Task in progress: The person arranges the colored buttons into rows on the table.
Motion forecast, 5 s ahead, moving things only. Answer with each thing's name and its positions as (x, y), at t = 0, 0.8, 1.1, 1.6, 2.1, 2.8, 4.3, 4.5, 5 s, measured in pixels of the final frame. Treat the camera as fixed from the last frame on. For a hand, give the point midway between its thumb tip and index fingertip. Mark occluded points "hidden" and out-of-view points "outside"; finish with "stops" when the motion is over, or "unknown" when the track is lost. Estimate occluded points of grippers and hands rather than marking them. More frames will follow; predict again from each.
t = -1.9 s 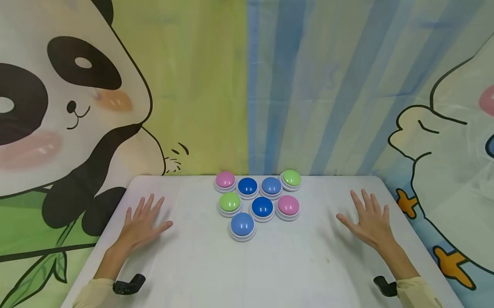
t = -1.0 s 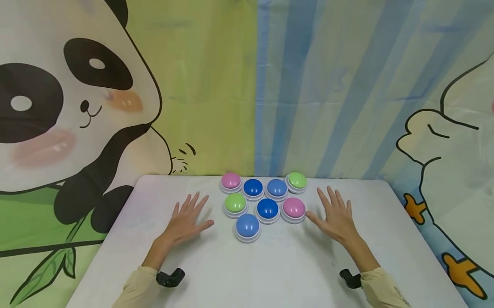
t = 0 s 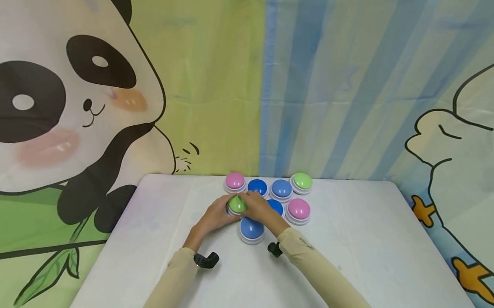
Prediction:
green dome button: (238, 205) (237, 205) (237, 205) (237, 204) (237, 204) (233, 203) (210, 243) (210, 247) (210, 247)
right hand: (236, 205) (238, 208) (238, 209) (238, 209) (238, 209) (232, 207) (209, 247) (211, 251) (210, 252)

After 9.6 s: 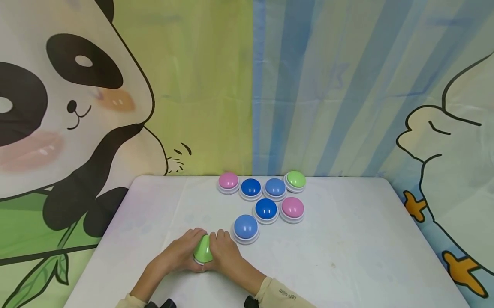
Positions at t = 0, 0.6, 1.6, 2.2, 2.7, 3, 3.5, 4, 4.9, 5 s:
left hand: (205, 254) (205, 253) (204, 252) (198, 210) (220, 181) (222, 184) stops
right hand: (205, 257) (205, 257) (204, 252) (222, 201) (227, 187) stops

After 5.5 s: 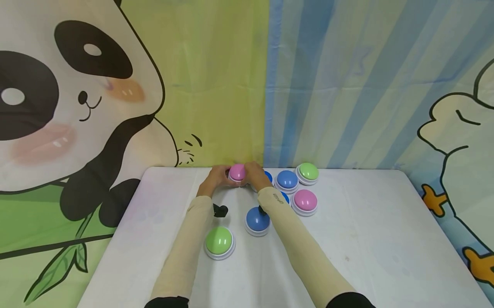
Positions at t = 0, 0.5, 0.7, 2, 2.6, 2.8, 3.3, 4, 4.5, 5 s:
pink dome button: (237, 173) (238, 174) (237, 174) (255, 209) (264, 245) (263, 248) (262, 249) (267, 243) (270, 239) (270, 239)
left hand: (234, 178) (234, 178) (234, 179) (248, 216) (257, 251) (258, 253) (257, 254) (262, 248) (265, 245) (266, 244)
right hand: (241, 179) (242, 180) (241, 181) (257, 214) (266, 252) (265, 256) (264, 257) (270, 251) (273, 247) (273, 247)

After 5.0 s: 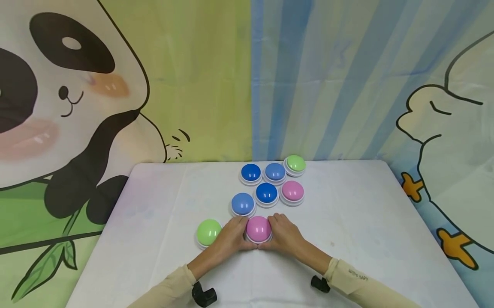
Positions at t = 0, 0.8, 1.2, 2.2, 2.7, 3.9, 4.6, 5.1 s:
light blue dome button: (242, 205) (242, 205) (242, 205) (244, 204) (244, 205) (265, 205) (288, 230) (297, 236)
left hand: (255, 234) (244, 234) (245, 226) (241, 205) (241, 207) (264, 206) (287, 233) (297, 239)
right hand: (261, 237) (268, 234) (267, 226) (243, 206) (243, 205) (264, 208) (286, 234) (294, 240)

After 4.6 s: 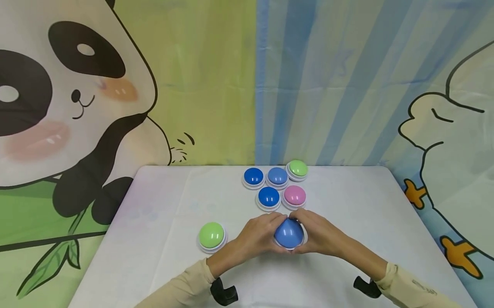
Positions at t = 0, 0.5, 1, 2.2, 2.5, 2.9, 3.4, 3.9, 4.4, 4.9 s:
light blue dome button: (289, 234) (298, 240) (316, 238) stops
left hand: (288, 236) (298, 242) (315, 241) (314, 238) (314, 238) (314, 237) (314, 238) (313, 237) (312, 232) (293, 204)
right hand: (287, 237) (295, 244) (315, 242) (313, 239) (313, 238) (312, 238) (312, 238) (312, 238) (313, 234) (303, 213)

